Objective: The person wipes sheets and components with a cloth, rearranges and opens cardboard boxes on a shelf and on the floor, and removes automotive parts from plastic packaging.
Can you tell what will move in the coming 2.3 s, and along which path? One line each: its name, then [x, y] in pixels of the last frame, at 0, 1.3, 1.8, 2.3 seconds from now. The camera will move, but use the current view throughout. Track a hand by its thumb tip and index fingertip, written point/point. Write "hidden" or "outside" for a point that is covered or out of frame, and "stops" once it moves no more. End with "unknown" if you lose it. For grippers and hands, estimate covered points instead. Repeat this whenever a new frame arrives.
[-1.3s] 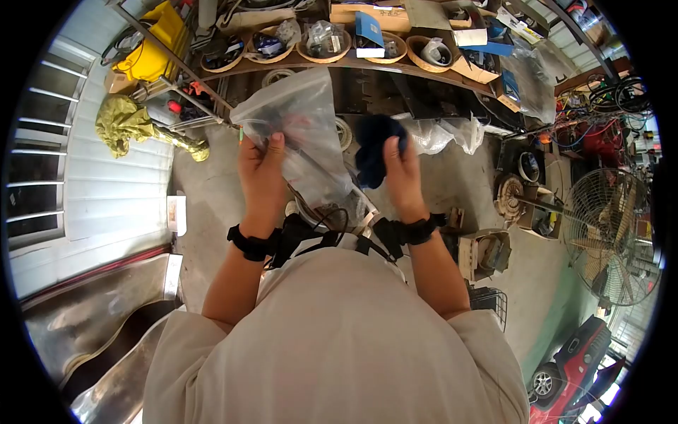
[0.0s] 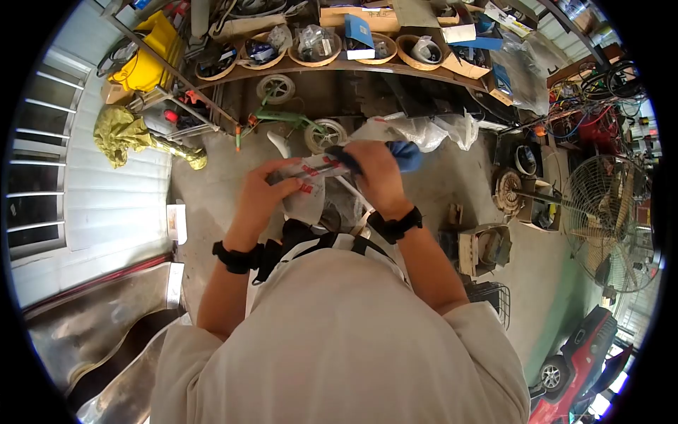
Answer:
clear plastic parts bag with red labels: [312, 180] [316, 160] [321, 143] [309, 140]
dark blue cloth: [390, 157] [338, 137] [353, 140] [422, 122]
left hand: [299, 184]/[301, 160] [286, 195]/[265, 148] [266, 188]/[254, 146] [253, 187]/[245, 152]
right hand: [352, 168]/[348, 149] [337, 130]/[344, 120] [363, 128]/[365, 120] [466, 106]/[445, 96]

